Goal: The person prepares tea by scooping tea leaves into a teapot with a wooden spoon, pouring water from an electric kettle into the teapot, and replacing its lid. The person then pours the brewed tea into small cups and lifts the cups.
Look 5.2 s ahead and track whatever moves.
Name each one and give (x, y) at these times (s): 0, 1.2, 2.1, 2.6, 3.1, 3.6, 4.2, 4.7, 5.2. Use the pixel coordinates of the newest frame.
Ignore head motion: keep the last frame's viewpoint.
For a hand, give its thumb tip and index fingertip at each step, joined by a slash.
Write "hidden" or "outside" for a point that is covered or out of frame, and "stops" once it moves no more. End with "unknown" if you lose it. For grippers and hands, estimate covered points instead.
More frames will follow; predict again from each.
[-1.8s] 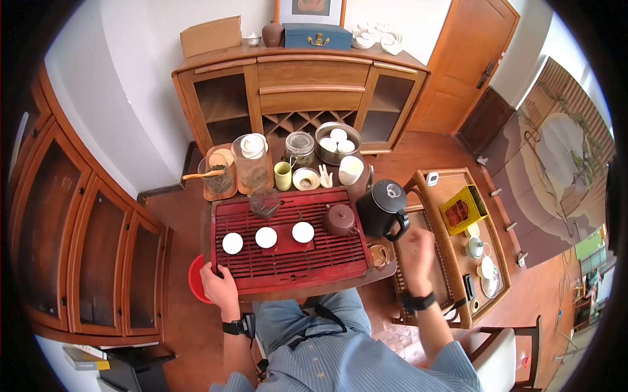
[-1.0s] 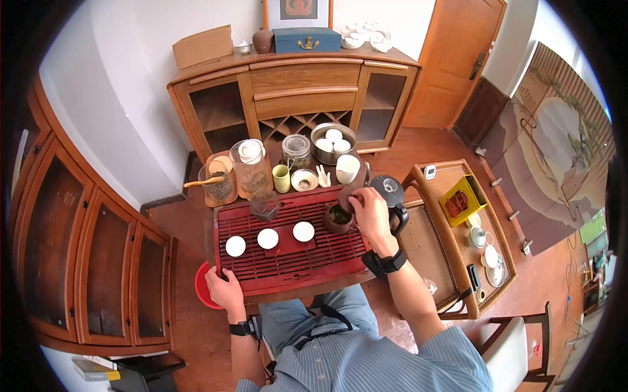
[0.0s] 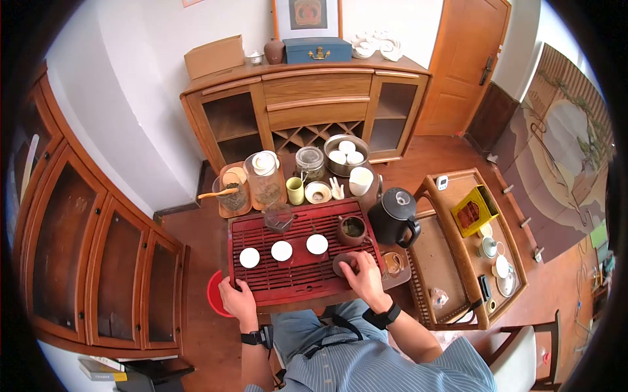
wooden tea spoon: (218, 193) (222, 193) (218, 189) (222, 192) (223, 191) (225, 191) (217, 192) (311, 209) (330, 226)
left hand: (237, 280)/(229, 279) (205, 185)/(210, 198) (198, 198)/(201, 195) (208, 188)/(210, 188) (204, 197)/(208, 194) (207, 196)/(210, 196) (199, 202)/(202, 202) (282, 203)/(286, 201) (310, 223)/(313, 220)
right hand: (343, 264)/(349, 256) (363, 260)/(363, 261) stops

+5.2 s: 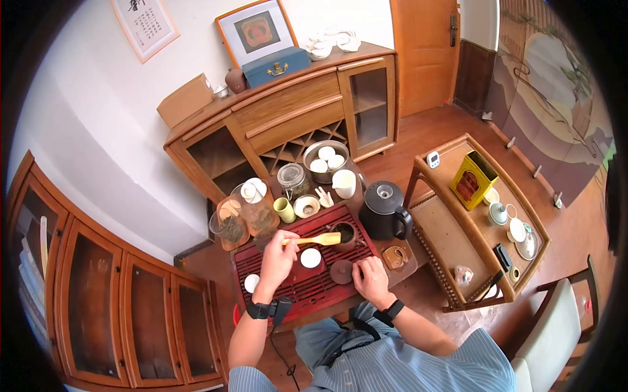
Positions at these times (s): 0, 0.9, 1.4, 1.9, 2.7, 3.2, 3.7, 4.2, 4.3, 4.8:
wooden tea spoon: (314, 239) (220, 230) stops
black gooseneck electric kettle: (382, 210) (382, 210) (382, 210) (382, 210) (382, 210) (380, 210) (384, 211) (388, 207) (390, 207) (397, 210)
left hand: (293, 241)/(296, 238) (204, 231)/(208, 233) (196, 262)/(200, 260) (235, 303)/(230, 301) (240, 301)/(239, 302) stops
right hand: (354, 265)/(358, 265) (355, 266)/(358, 266) (355, 266)/(357, 265) (356, 264)/(359, 263) (390, 240)/(390, 240) (392, 224)/(399, 217) (403, 206)/(401, 225) (425, 182)/(416, 208) (427, 180)/(420, 206) (435, 183)/(429, 204)

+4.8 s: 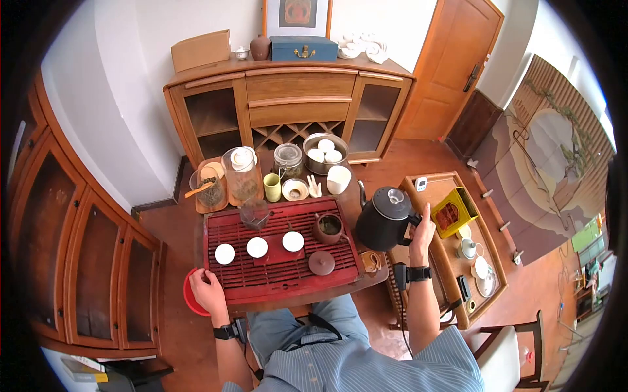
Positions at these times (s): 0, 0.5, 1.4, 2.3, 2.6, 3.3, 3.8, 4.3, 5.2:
brown clay teapot lid: (321, 263) (321, 263) (321, 263) (321, 263) (321, 263) (321, 263) (321, 263) (321, 263) (332, 221)
black gooseneck electric kettle: (384, 218) (391, 228) (389, 229) (391, 233) (388, 231) (373, 211) stops
right hand: (429, 203)/(418, 220) (429, 207)/(421, 224) (414, 200)/(420, 214) (419, 205)/(423, 222) (422, 206)/(418, 222) (405, 208)/(393, 225) (398, 216)/(383, 228) (327, 260)/(334, 248) (332, 223)/(337, 218)

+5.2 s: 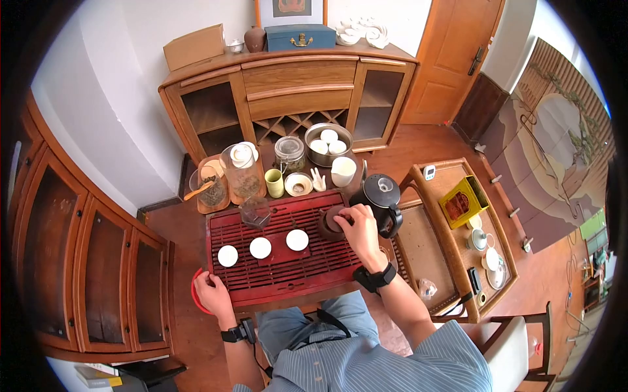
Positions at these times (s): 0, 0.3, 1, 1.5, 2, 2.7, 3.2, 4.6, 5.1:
brown clay teapot lid: (337, 217) (334, 218) (334, 220) (335, 221) (337, 225) (339, 228) (338, 228) (335, 230) (321, 228)
right hand: (337, 219)/(342, 214) (333, 219)/(338, 215) (338, 220)/(347, 210) (341, 228)/(353, 221) (337, 227)/(352, 217) (340, 231)/(350, 225) (339, 230)/(348, 230) (345, 224)/(344, 221) (326, 222)/(329, 213)

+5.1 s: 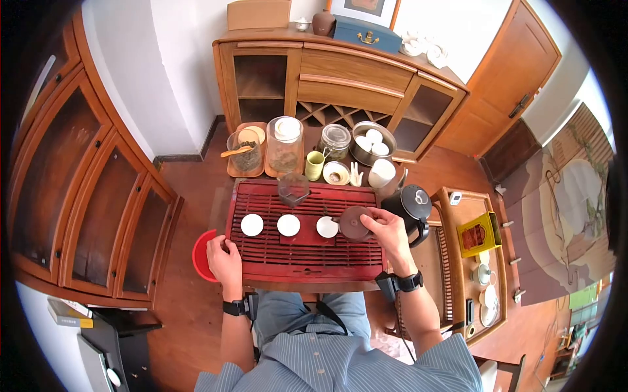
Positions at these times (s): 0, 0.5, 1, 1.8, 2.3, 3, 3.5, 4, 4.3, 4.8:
brown clay teapot lid: (355, 221) (353, 218) (356, 208) (359, 201) (359, 202) (357, 201) (357, 205) (356, 206) (356, 207) (327, 208)
brown clay teapot: (355, 224) (354, 221) (358, 211) (362, 204) (362, 205) (361, 204) (359, 208) (357, 209) (357, 210) (328, 211)
right hand: (363, 217)/(366, 209) (357, 219)/(368, 202) (357, 211)/(369, 190) (362, 206)/(373, 181) (360, 208)/(372, 182) (359, 205)/(370, 180) (356, 209)/(368, 187) (356, 209)/(370, 189) (359, 207)/(368, 192) (330, 202)/(337, 192)

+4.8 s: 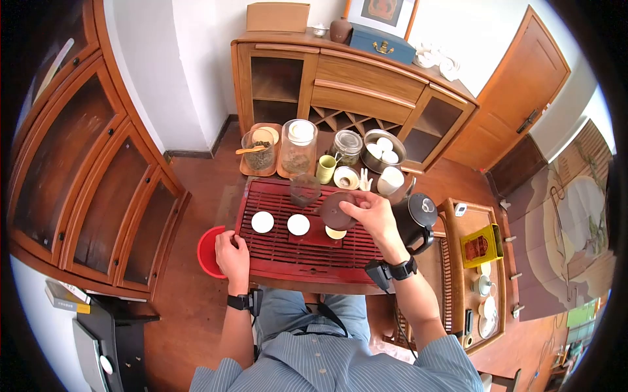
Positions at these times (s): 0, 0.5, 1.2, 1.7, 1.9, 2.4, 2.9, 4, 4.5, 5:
brown clay teapot lid: (338, 210) (313, 211) (313, 204) (314, 203) (314, 203) (314, 195) (314, 195) (308, 203) (289, 202) (268, 195)
brown clay teapot: (339, 213) (315, 213) (317, 206) (317, 205) (317, 205) (317, 197) (317, 197) (311, 205) (291, 205) (270, 198)
right hand: (341, 203)/(348, 195) (311, 219)/(323, 192) (313, 217)/(321, 187) (314, 217)/(319, 188) (313, 217)/(318, 188) (313, 211)/(319, 180) (313, 210)/(319, 180) (308, 217)/(315, 189) (287, 205)/(300, 182) (268, 204)/(276, 177)

